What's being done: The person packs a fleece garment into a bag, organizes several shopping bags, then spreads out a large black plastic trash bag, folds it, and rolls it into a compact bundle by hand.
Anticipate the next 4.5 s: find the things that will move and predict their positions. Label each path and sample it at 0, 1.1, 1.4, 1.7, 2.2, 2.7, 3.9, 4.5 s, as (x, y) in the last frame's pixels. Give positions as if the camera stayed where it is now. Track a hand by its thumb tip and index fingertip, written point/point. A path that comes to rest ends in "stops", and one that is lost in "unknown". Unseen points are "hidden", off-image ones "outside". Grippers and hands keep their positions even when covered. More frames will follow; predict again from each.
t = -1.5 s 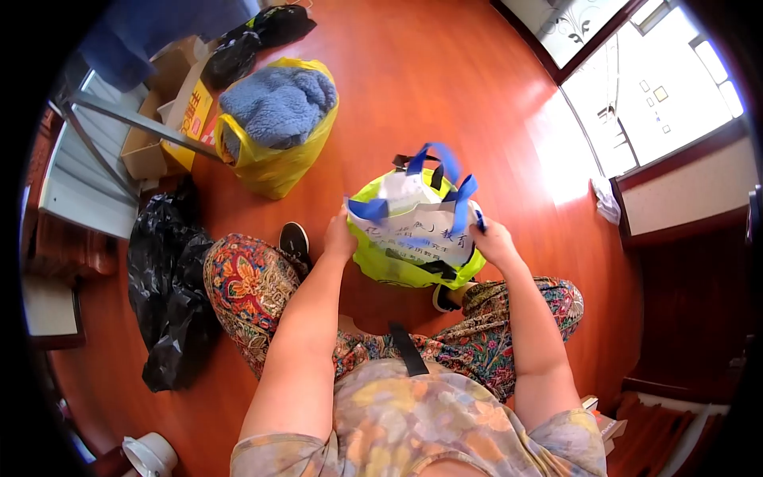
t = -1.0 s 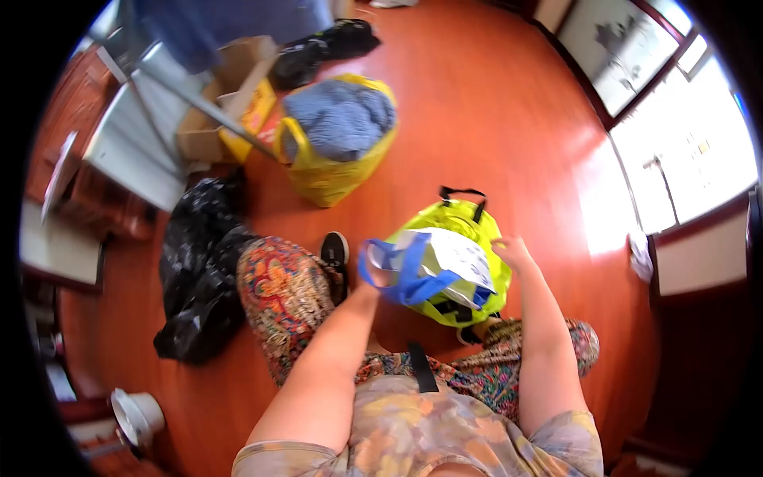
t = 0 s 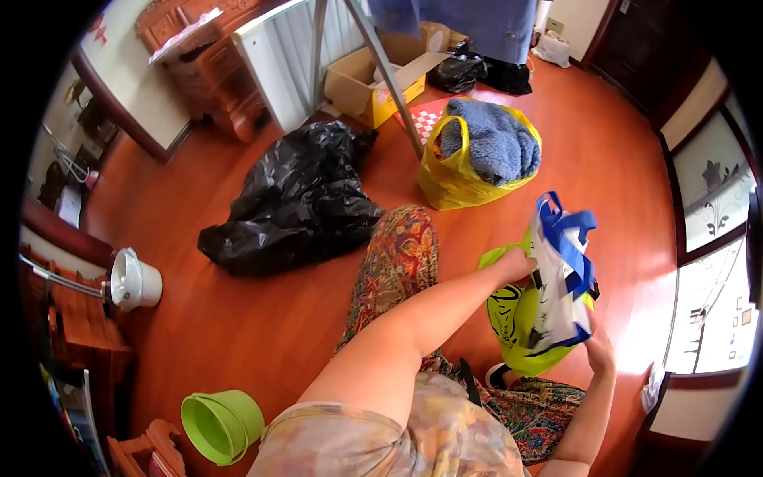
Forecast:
bunch of neon green and white shopping bags with blue handles: (544, 292) (602, 228) (561, 153) (547, 163) stops
large black plastic trash bag: (298, 200) (298, 200) (298, 200) (298, 200) (298, 200) (297, 196) (229, 166) (284, 181)
left hand: (536, 262)/(534, 271) (493, 234)/(496, 233) (491, 219)/(496, 214) (358, 150)/(366, 144) (342, 237)/(335, 246) (381, 226)/(379, 204) (120, 124)/(126, 108) (129, 124)/(132, 119)
right hand: (576, 327)/(582, 307) (618, 213)/(621, 205) (531, 121)/(535, 108) (409, 236)/(360, 271) (360, 265)/(328, 269) (534, 245)/(526, 241) (366, 183)/(392, 169) (467, 165)/(463, 168)

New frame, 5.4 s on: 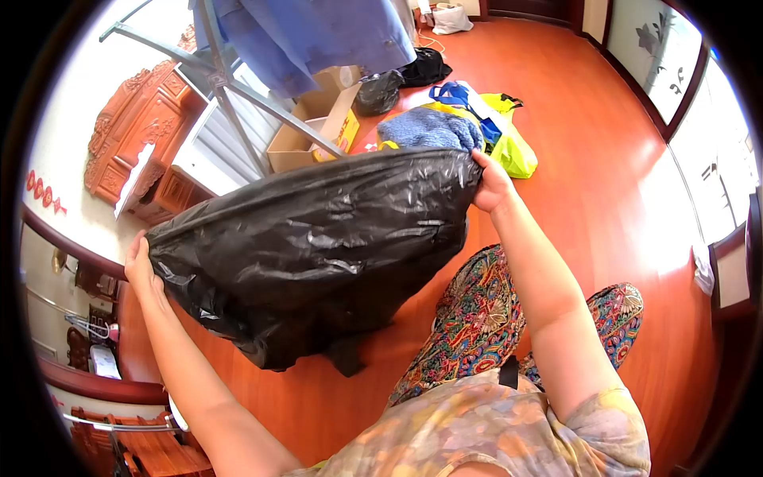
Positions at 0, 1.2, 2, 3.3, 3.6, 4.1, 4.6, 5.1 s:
large black plastic trash bag: (316, 250) (526, 143) (679, 168) (636, 267) (627, 283) (616, 271) (645, 272) (645, 284)
left hand: (142, 238)/(142, 229) (465, 25)/(470, 20) (600, 27)/(603, 24) (613, 163)/(617, 160) (611, 155)/(616, 154) (608, 139)/(612, 139) (542, 98)/(541, 92) (513, 100)/(511, 99)
right hand: (473, 149)/(455, 150) (678, 211)/(675, 211) unknown

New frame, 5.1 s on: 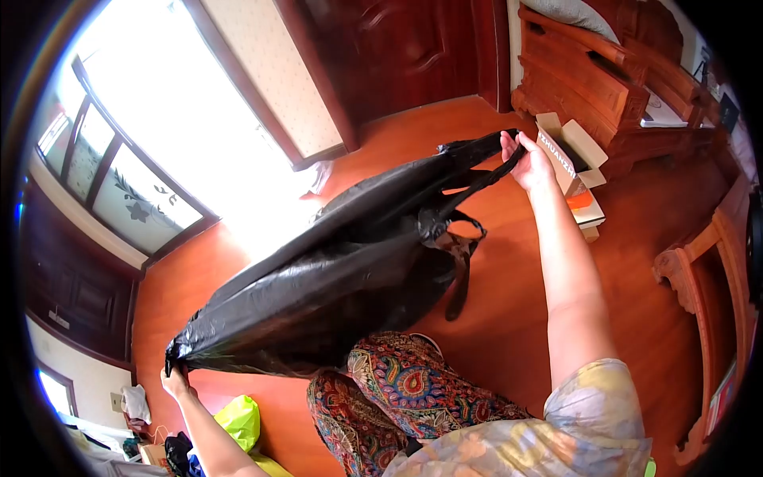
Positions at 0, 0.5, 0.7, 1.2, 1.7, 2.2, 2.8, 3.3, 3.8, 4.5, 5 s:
large black plastic trash bag: (346, 274) (358, 279) (358, 278) (345, 291) (331, 286) (308, 298) (336, 314) (337, 314) (341, 314) (343, 304) (348, 301)
left hand: (171, 359)/(170, 360) (180, 371)/(179, 371) (180, 371)/(178, 370) (177, 381)/(178, 377) (184, 373)/(187, 371) (188, 335)/(179, 335) (290, 415)/(283, 418) (301, 409)/(295, 418) (284, 405)/(289, 404) (275, 417)/(279, 414) (278, 413)/(280, 412)
right hand: (521, 133)/(517, 135) (516, 125)/(512, 125) (511, 119)/(509, 116) (450, 106)/(448, 104) (427, 106)/(432, 108) (316, 131)/(331, 116) (437, 215)/(436, 212) (429, 312)/(432, 305) (444, 291)/(442, 302) (430, 276)/(429, 277) (425, 265)/(428, 271)

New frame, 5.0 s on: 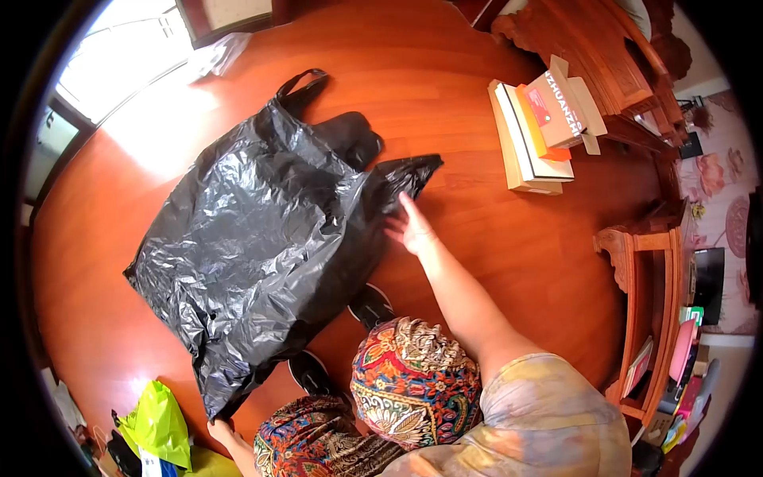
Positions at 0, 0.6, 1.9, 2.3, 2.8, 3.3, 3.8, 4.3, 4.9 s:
large black plastic trash bag: (268, 238) (264, 240) (282, 218) (303, 230) (319, 236) (332, 245) (328, 246) (336, 236) (315, 240)
left hand: (212, 415)/(213, 412) (208, 425)/(204, 416) (293, 388)/(288, 378) (383, 398)/(385, 385) (310, 363)/(319, 361) (312, 360)/(320, 365) (317, 354)/(326, 359) (300, 361)/(289, 349) (332, 362)/(319, 346)
right hand: (402, 195)/(396, 199) (420, 170)/(416, 172) (370, 440)/(355, 430) (385, 345)/(380, 347) (414, 378)/(413, 370) (420, 386)/(416, 378) (422, 383)/(417, 375) (414, 374)/(411, 369) (406, 370)/(412, 368)

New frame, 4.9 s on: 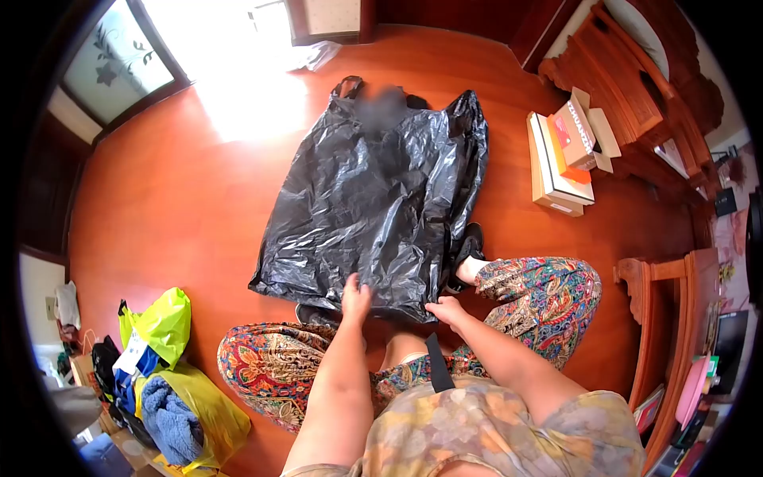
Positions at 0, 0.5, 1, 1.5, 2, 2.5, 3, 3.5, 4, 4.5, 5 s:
large black plastic trash bag: (376, 203) (349, 204) (331, 196) (344, 195) (367, 209) (367, 228) (380, 199) (353, 213) (331, 196) (275, 166) (271, 119)
left hand: (363, 290)/(356, 275) (370, 305)/(360, 296) (344, 297)/(343, 301) (329, 295)/(334, 312) (322, 299)/(315, 311) (284, 308)/(281, 305) (312, 272)/(328, 245) (298, 271)/(289, 257) (248, 152)/(260, 137) (142, 70)/(170, 44) unknown
right hand: (426, 306)/(432, 311) (348, 270)/(356, 262) (269, 302)/(270, 296) (328, 268)/(326, 251) (387, 269)/(375, 258) (399, 268)/(392, 259) (330, 206)/(293, 203) (331, 137)/(330, 138) (460, 172)/(454, 165) (391, 376)/(370, 372) (268, 258)/(252, 281)

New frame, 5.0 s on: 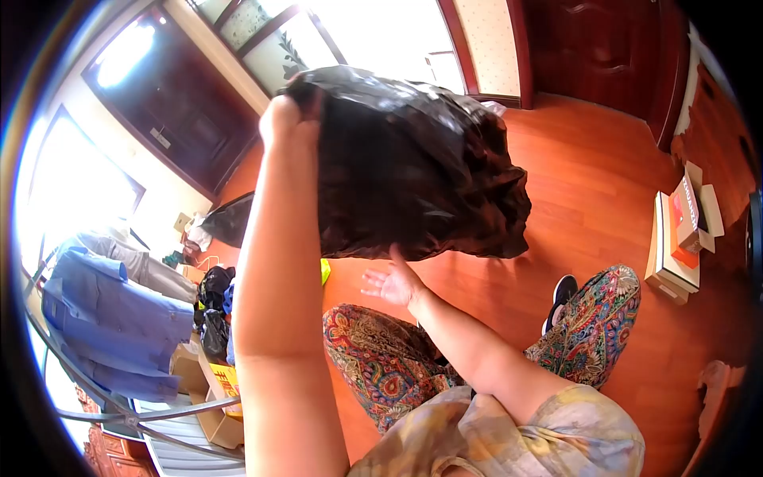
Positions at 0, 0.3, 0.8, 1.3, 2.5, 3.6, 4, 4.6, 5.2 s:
large black plastic trash bag: (399, 167) (376, 161) (421, 181) (467, 223) (482, 261) (466, 236) (475, 251) (475, 250) (458, 232)
left hand: (289, 87)/(295, 75) (245, 100)/(251, 91) (280, 178)/(289, 166) (372, 288)/(371, 280) (420, 313)/(419, 318) (369, 284)/(362, 271) (414, 332)/(397, 317) (398, 311)/(403, 315) (396, 293)/(403, 291)
right hand: (391, 247)/(378, 262) (435, 193)/(428, 190) (520, 171)/(514, 173) (529, 193)/(537, 179) (523, 298)/(528, 321) (549, 209)/(549, 214) (587, 220)/(588, 227) (543, 164)/(542, 168) (478, 166)/(480, 164)

